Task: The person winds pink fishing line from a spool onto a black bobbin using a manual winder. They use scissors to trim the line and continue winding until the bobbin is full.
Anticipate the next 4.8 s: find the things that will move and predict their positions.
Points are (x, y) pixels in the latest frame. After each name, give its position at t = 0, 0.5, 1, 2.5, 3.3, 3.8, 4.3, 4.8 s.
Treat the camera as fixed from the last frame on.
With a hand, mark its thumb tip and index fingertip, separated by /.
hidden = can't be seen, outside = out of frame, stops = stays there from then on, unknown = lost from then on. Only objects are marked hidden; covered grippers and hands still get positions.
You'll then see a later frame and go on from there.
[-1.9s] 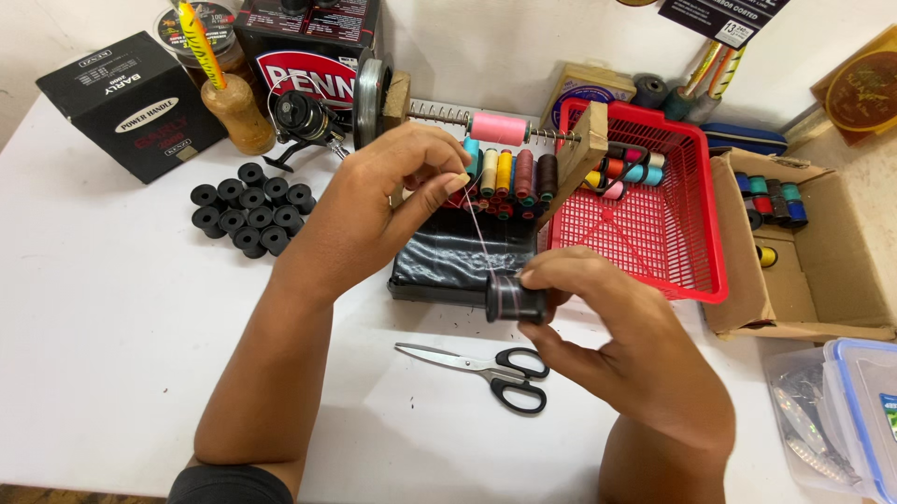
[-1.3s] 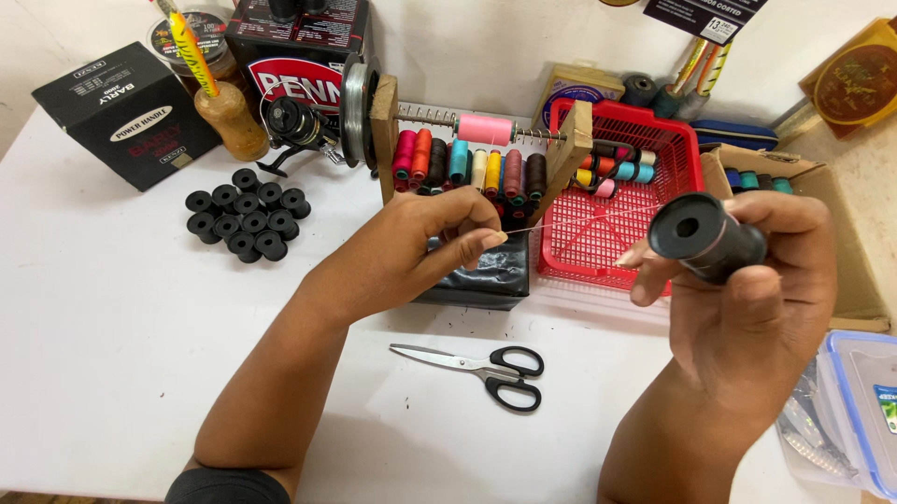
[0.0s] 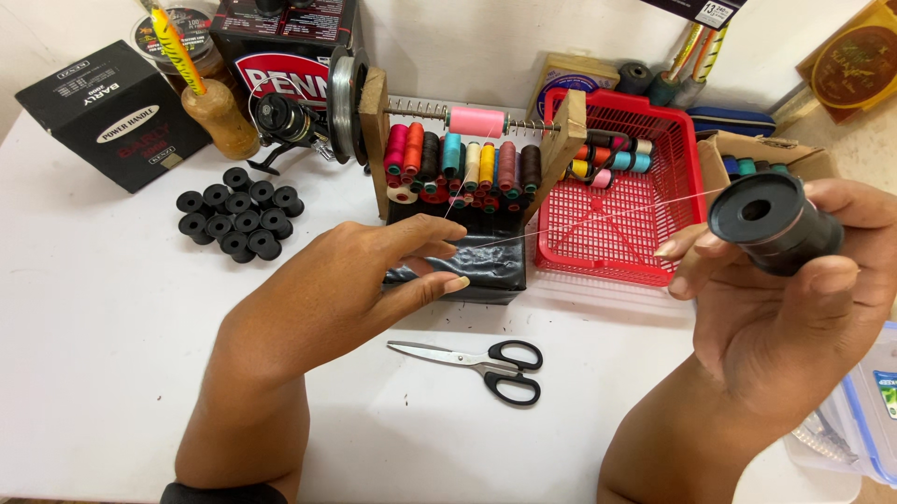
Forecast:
black plastic bobbin: (774, 223) (765, 226) (756, 227) (756, 225) (631, 154) (488, 221) (469, 257) (474, 262)
strand of pink line: (575, 221) (572, 226) (574, 237) (572, 237) (503, 251) (430, 227) (423, 221) (431, 219)
left hand: (458, 283)/(462, 243) (461, 285)/(464, 244) (459, 283)/(463, 244) (461, 286)/(465, 248) (455, 334)/(450, 308) (396, 225)/(392, 225) (396, 168)/(388, 167) (399, 160)/(396, 158)
right hand: (839, 268)/(812, 211) (830, 273)/(800, 210) (827, 275)/(786, 208) (823, 270)/(797, 177) (658, 161)/(655, 149) (499, 230)/(493, 209) (479, 278)/(473, 250) (481, 289)/(478, 257)

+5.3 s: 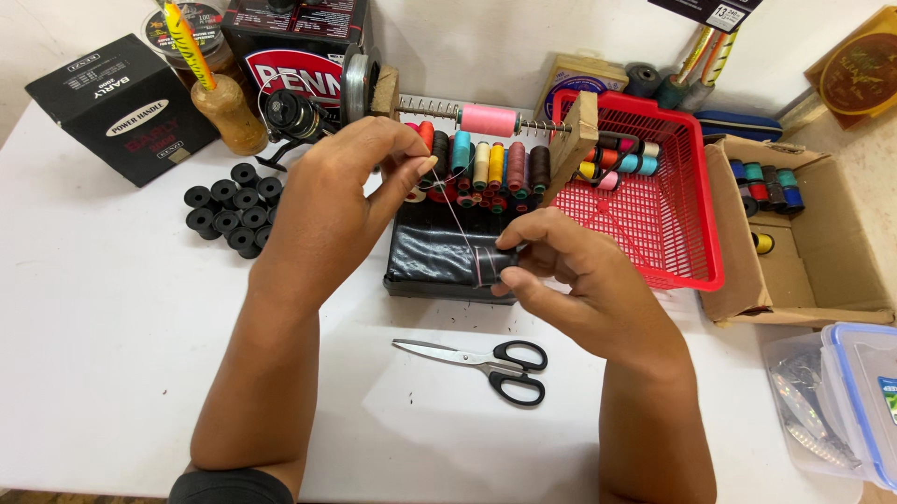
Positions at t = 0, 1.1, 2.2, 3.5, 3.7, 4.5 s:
black plastic bobbin: (495, 266) (529, 201) (441, 156) (427, 189) (427, 193) (439, 218)
black-handled scissors: (482, 363) (482, 363) (485, 367) (599, 269) (576, 231) (509, 221)
strand of pink line: (453, 216) (484, 204) (459, 222) (439, 225) (447, 219) hidden
left hand: (425, 158)/(420, 162) (511, 254)/(488, 162) (402, 148)/(447, 137) (405, 209)/(428, 170) (405, 217)/(427, 177) (420, 236)/(455, 187)
right hand: (508, 278)/(504, 251) (543, 196)/(559, 211) (515, 376)/(516, 353) (587, 336)/(614, 256) (531, 296)/(583, 208) (494, 279)/(524, 205)

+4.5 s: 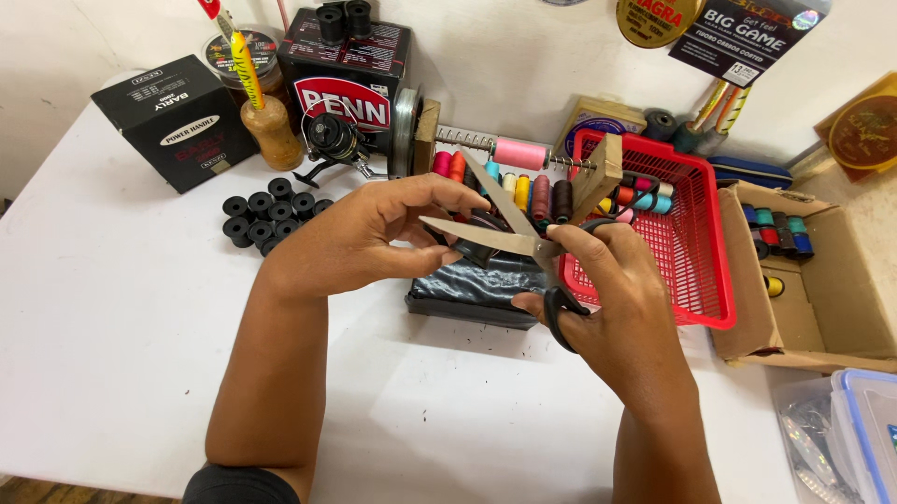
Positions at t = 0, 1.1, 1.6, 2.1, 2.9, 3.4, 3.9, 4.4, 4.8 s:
black-handled scissors: (540, 248) (537, 259) (540, 259) (538, 258) (536, 261) (539, 261) (641, 231) (599, 237) (538, 257)
strand of pink line: hidden hidden hidden hidden hidden (509, 261) (502, 228) (495, 243) hidden
left hand: (458, 256)/(493, 213) (454, 264)/(484, 220) (462, 267)/(494, 222) (455, 264)/(485, 219) (451, 271)/(477, 218) (451, 271)/(477, 222) (451, 271)/(482, 229) (445, 257)/(476, 211) (453, 258)/(484, 213)
right hand: (518, 301)/(552, 234) (519, 297)/(550, 241) (518, 299)/(553, 240) (525, 284)/(554, 249) (530, 281)/(552, 262) (520, 285)/(551, 269) (579, 273)/(635, 225) (557, 300)/(597, 226) (524, 299)/(549, 237)

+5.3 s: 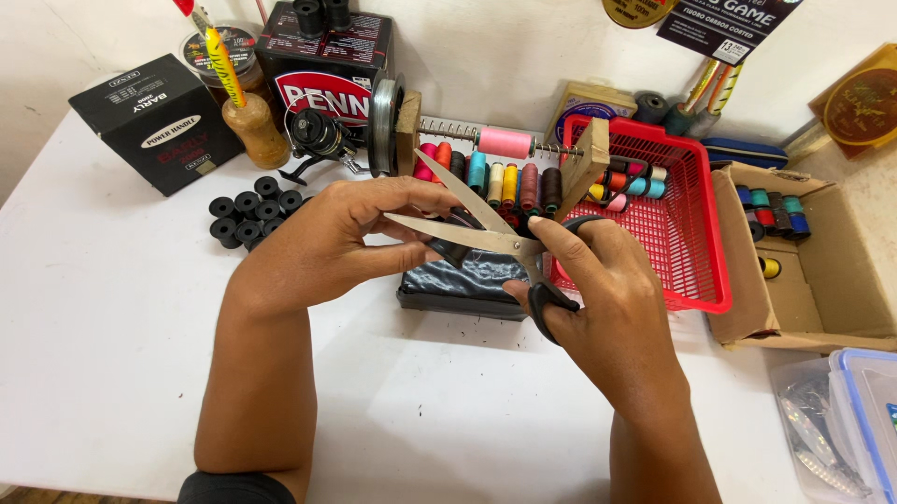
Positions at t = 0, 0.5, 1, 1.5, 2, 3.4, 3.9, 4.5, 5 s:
black plastic bobbin: (453, 239) (453, 240) (454, 241) (457, 242) (458, 230) (440, 205) (402, 145) (415, 157) (452, 155)
black-handled scissors: (521, 246) (520, 247) (521, 248) (521, 250) (542, 240) (660, 230) (566, 353) (518, 366) (514, 364)
strand of pink line: hidden hidden hidden hidden (486, 249) (481, 231) (439, 218) (453, 226) (457, 227)
left hand: (434, 252)/(464, 206) (434, 253)/(467, 209) (434, 256)/(461, 212) (440, 261)/(458, 234) (433, 246)/(468, 198) (420, 228)/(443, 172) (392, 174)/(395, 113) (405, 185)/(411, 125) (459, 197)/(441, 149)
right hand: (510, 282)/(537, 224) (509, 284)/(536, 222) (513, 281)/(535, 231) (511, 284)/(530, 247) (521, 292)/(555, 220) (597, 293)/(654, 206) (582, 388)/(563, 350) (558, 382)/(528, 357) (509, 333)/(511, 301)

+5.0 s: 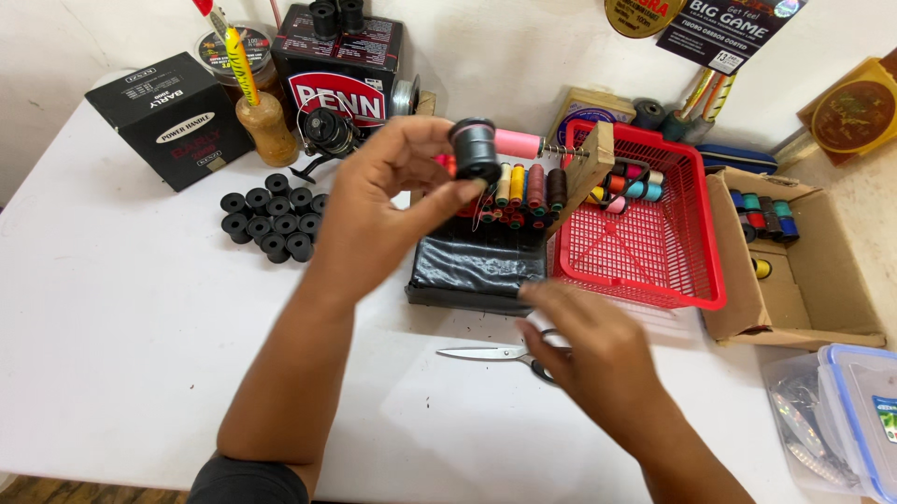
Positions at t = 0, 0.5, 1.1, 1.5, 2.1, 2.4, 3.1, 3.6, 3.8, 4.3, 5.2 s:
black plastic bobbin: (475, 150) (536, 180) (526, 244) (514, 262) (603, 231) (653, 189) (608, 189) (550, 219) (536, 233) (530, 257) (555, 280)
strand of pink line: (478, 217) (512, 215) (498, 211) (489, 226) (555, 224) (583, 198) (560, 223) (523, 230) (512, 226) (509, 225) (530, 246)
left hand: (481, 189)/(465, 144) (528, 216)/(511, 178) (498, 189)/(518, 194) (496, 196)/(526, 183) (531, 230)/(558, 213) (541, 233)/(549, 218) (537, 256)/(535, 258) (515, 227)/(512, 229) (505, 207)/(501, 202) (504, 195)/(499, 198) (519, 219)/(509, 227)
right hand: (519, 324)/(522, 292) (540, 213)/(562, 172) (540, 270)/(546, 224) (537, 287)/(527, 242) (632, 255)/(634, 210) (691, 207)/(682, 182) (634, 195)/(626, 179) (568, 225)/(563, 209) (552, 241)/(548, 219) (549, 276)/(539, 238) (575, 305)/(573, 259)

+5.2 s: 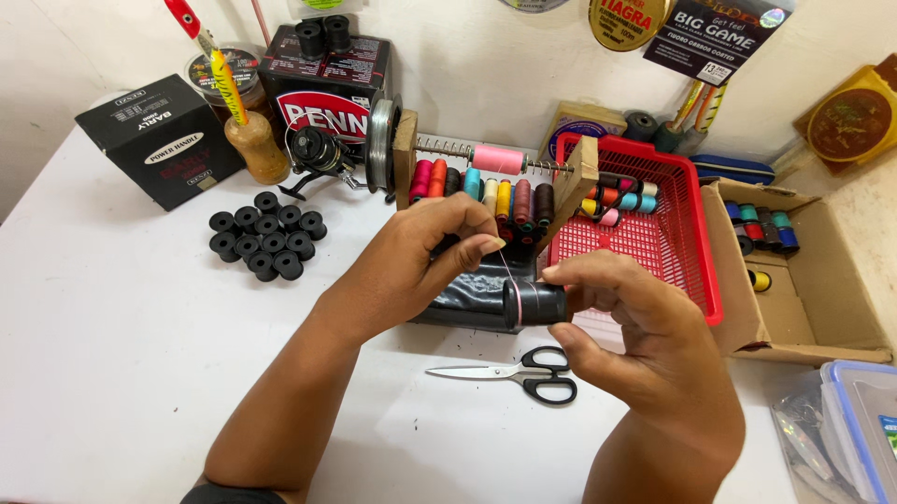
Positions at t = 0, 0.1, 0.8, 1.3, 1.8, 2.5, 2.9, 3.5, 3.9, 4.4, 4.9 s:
black plastic bobbin: (534, 304) (546, 307) (647, 260) (661, 210) (624, 203) (534, 243) (497, 271) (510, 301) (558, 304) (666, 237) (649, 199)
strand of pink line: (507, 269) (515, 271) (545, 247) (556, 253) (540, 274) (490, 271) (460, 250) (477, 251) (514, 259) (539, 241) (540, 272)
left hand: (495, 241)/(487, 249) (500, 248)/(492, 257) (507, 297)/(514, 245) (512, 351)/(523, 277) (501, 345)/(508, 318) (458, 287)/(457, 285) (441, 227)/(439, 225) (459, 214)/(457, 221) (488, 244)/(484, 246) (502, 294)/(510, 241) (485, 347)/(490, 311)
right hand: (555, 330)/(551, 281) (569, 336)/(567, 280) (687, 292)/(680, 236) (696, 233)/(693, 201) (653, 218)/(656, 194) (551, 260)/(547, 230) (512, 293)/(509, 258) (532, 329)/(524, 286) (574, 334)/(591, 285) (685, 268)/(706, 236) (669, 218)/(679, 197)

